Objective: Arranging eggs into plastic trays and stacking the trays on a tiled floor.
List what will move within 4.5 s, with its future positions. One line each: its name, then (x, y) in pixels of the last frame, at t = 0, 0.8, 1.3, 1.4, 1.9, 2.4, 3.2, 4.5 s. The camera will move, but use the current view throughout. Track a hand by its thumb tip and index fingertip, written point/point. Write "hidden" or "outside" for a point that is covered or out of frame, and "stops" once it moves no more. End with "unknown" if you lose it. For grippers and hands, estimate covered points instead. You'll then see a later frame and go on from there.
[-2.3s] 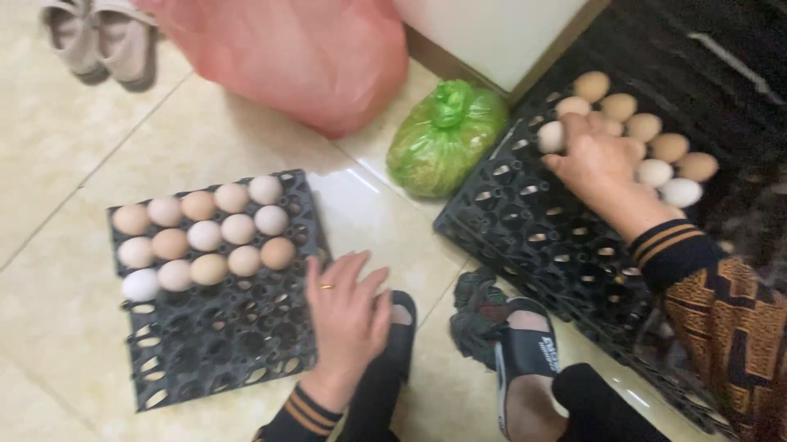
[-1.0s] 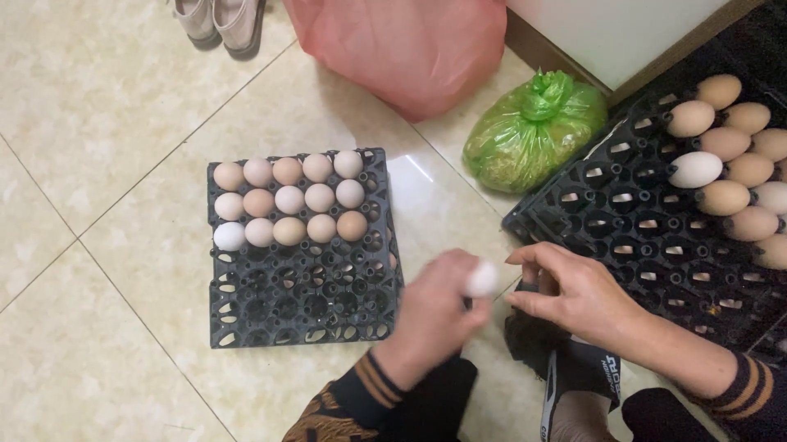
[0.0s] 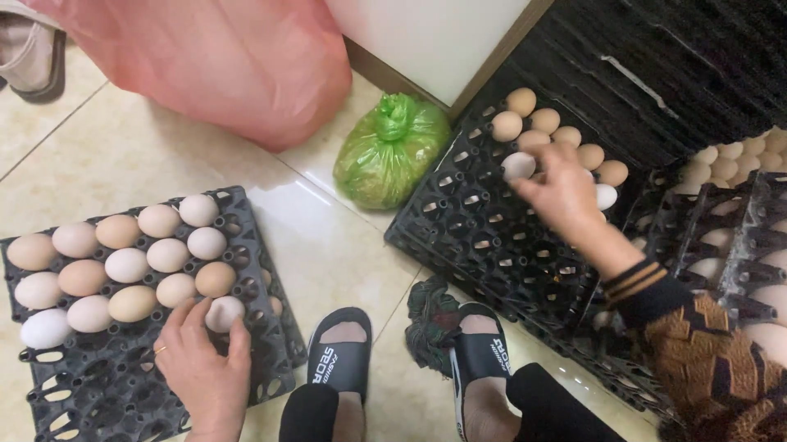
white egg: (519, 166) (515, 166) (402, 303) (395, 307) (162, 338) (174, 328) (167, 332) (167, 332)
tan egg: (521, 188) (521, 188) (521, 188) (521, 188) (521, 188) (521, 188) (534, 182) (97, 368)
left hand: (237, 325)/(207, 302) (335, 337)/(330, 306) (400, 340)/(395, 291) (391, 342)/(385, 302) (183, 343)/(135, 327) (192, 333)/(155, 317) (219, 326)/(190, 301) (137, 371)/(82, 357)
right hand: (516, 187)/(525, 155) (510, 180)/(528, 152) (417, 326)/(408, 281) (404, 332)/(397, 290) (410, 319)/(399, 296) (437, 289)/(430, 270) (537, 195)/(546, 162) (403, 327)/(382, 287)

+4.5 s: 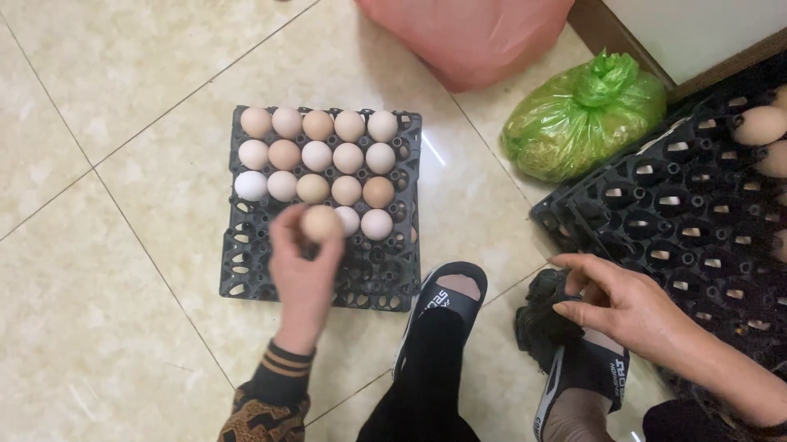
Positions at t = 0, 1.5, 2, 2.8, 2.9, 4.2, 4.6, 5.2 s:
pinkish brown egg: outside outside outside (595, 292) (574, 296) (274, 207) (282, 210) (282, 210)
tan egg: outside outside outside outside outside outside outside (671, 249)
left hand: (340, 239)/(311, 210) (350, 234)/(339, 209) (389, 244)/(379, 211) (588, 322)/(603, 273) (562, 320)/(578, 279) (297, 217)/(290, 212) (303, 206)/(299, 197) (550, 289)/(564, 231)
right hand: (563, 312)/(551, 265) outside outside (566, 325)/(582, 270) (560, 321)/(569, 277) outside outside (662, 284)/(663, 243)

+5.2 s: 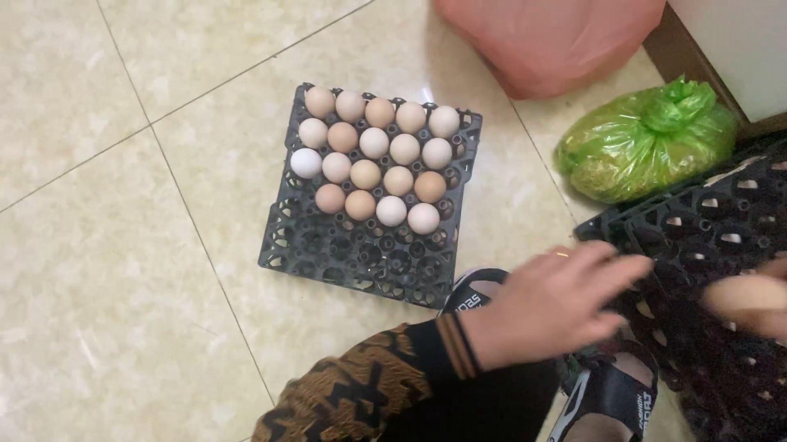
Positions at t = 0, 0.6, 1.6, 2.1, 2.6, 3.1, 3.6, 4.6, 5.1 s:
tan egg: (742, 298) (568, 285) hidden hidden (319, 189) stops
bright white egg: hidden hidden hidden hidden (750, 285) (550, 277) (432, 241) (416, 250) (416, 250)
cream egg: outside outside outside outside hidden hidden hidden outside (636, 313)
left hand: (609, 316)/(636, 260) (549, 299)/(565, 267) unknown
right hand: (724, 333)/(732, 290) (621, 330)/(614, 298) outside outside (717, 314)/(715, 287) (618, 323)/(615, 291) (646, 316)/(638, 299) outside (628, 337)/(632, 300)

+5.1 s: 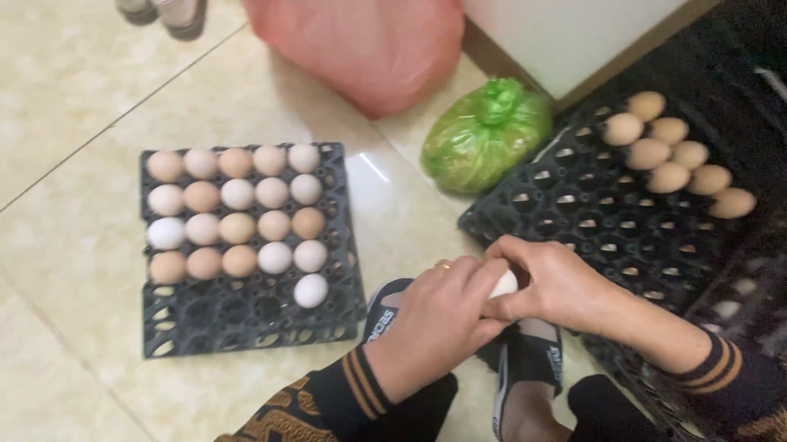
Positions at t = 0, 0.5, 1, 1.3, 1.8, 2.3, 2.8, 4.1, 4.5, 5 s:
cream egg: (502, 284) (321, 284) (281, 285) (288, 283) (275, 290) stops
light brown egg: (668, 178) (668, 178) (668, 178) (680, 181) (698, 184) (537, 240) (353, 274) (239, 291) stops
pinkish brown egg: (647, 153) (647, 153) (647, 153) (647, 153) (647, 153) (647, 153) hidden (658, 154) (683, 148) (493, 246)
left hand: (498, 318)/(499, 268) (340, 298)/(306, 264) (293, 293)/(263, 272) (294, 290)/(263, 262) (392, 295)/(381, 263) (485, 315)/(486, 246) (370, 290)/(341, 255) (281, 286)/(250, 254) (354, 289)/(344, 255) (472, 299)/(474, 239)
right hand: (496, 309)/(494, 274) (500, 300)/(488, 276) (524, 276)/(516, 256) (668, 194)/(693, 164) (690, 195)/(726, 175) (535, 267)/(548, 227) (477, 300)/(467, 264) (652, 167)/(672, 141) (666, 166)/(708, 143) (492, 276)/(491, 221)

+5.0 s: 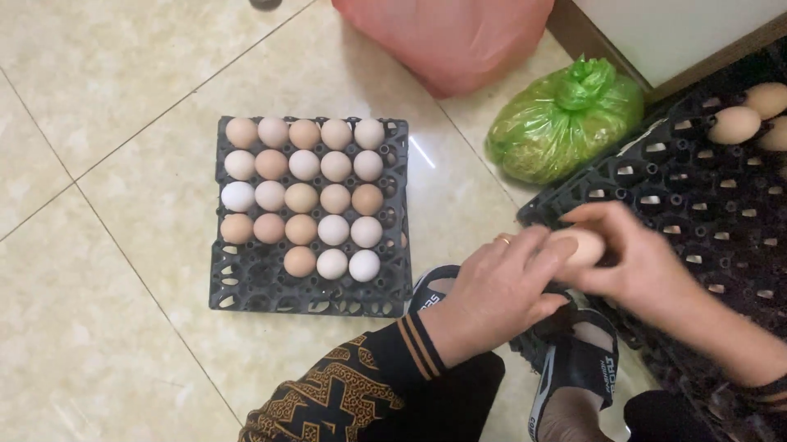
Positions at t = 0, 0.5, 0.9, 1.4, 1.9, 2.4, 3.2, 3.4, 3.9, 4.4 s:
pinkish brown egg: (577, 247) (377, 256) (262, 260) stops
peach egg: (734, 124) (734, 124) (734, 124) (734, 124) (744, 143) (587, 242) (211, 261) (223, 260) (217, 257) (228, 261)
left hand: (549, 299)/(565, 237) (401, 275)/(372, 240) (282, 263)/(250, 251) (299, 256)/(269, 225) (422, 261)/(416, 224) (561, 291)/(574, 226) (237, 257)/(198, 245) (238, 259)/(208, 245) (250, 251)/(202, 233) (199, 254)/(203, 264)
right hand: (569, 277)/(574, 219) (544, 292)/(536, 233) (558, 277)/(550, 239) (723, 174)/(748, 145) (731, 160)/(768, 127) (582, 270)/(591, 228) (548, 285)/(537, 257) (559, 282)/(548, 257) unknown

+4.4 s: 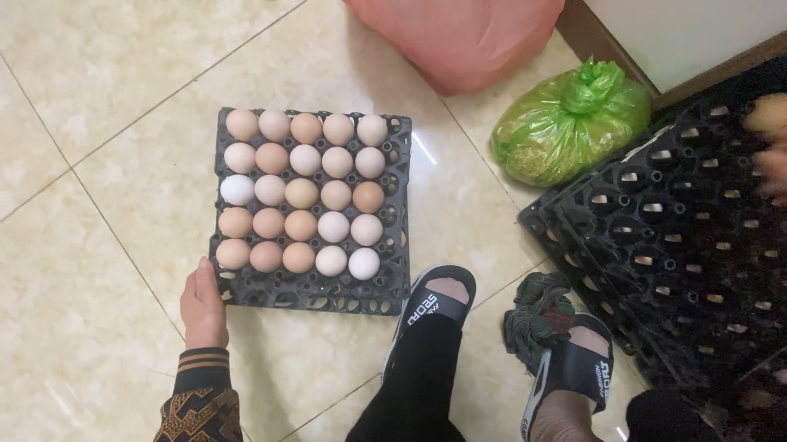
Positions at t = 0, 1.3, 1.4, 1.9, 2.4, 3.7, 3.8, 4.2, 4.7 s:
black plastic egg tray: (310, 210) (316, 219) (313, 219) (310, 215) (321, 218) (330, 221) (331, 221) (319, 221) (323, 210)
left hand: (206, 258)/(210, 266) (212, 229)/(214, 233) (218, 202)/(222, 205) (202, 193)/(206, 197) (205, 201)/(214, 206) (224, 209)/(230, 211) (225, 209)/(233, 211) (220, 218)/(221, 213) (270, 237)/(244, 210)
right hand: (714, 196)/(711, 164) (388, 249)/(408, 213) (385, 244)/(407, 206) (390, 240)/(403, 196) (401, 244)/(408, 197) (411, 238)/(416, 196) (409, 237)/(415, 196) (461, 224)/(456, 188) outside

